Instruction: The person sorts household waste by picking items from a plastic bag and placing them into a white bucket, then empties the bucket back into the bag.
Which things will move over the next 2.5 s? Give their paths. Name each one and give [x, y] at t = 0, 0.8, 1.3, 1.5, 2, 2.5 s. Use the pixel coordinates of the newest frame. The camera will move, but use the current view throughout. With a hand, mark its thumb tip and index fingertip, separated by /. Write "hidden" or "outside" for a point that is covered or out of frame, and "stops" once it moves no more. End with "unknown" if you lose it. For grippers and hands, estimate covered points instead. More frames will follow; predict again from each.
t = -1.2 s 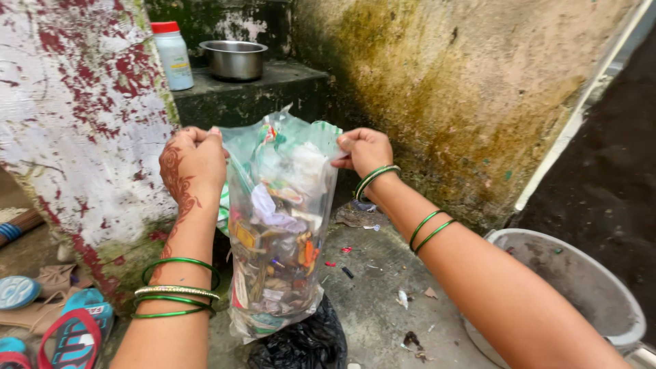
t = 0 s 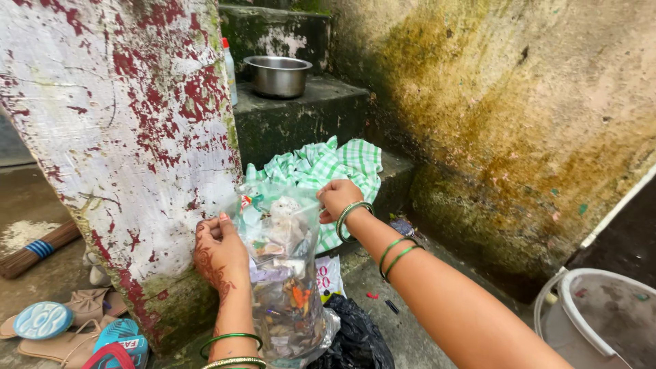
clear plastic bag of waste: [281, 275] [299, 269] [296, 269] [296, 273] [323, 291] [323, 291]
left hand: [223, 215]/[224, 226] [210, 201]/[211, 206] [200, 211]/[197, 223] [206, 214]/[197, 224] [247, 193]/[242, 190] [357, 200]/[354, 198]
right hand: [318, 194]/[317, 197] [330, 190]/[330, 194] [323, 189]/[320, 193] [316, 195]/[321, 197] [343, 187]/[353, 185] [435, 210]/[435, 208]

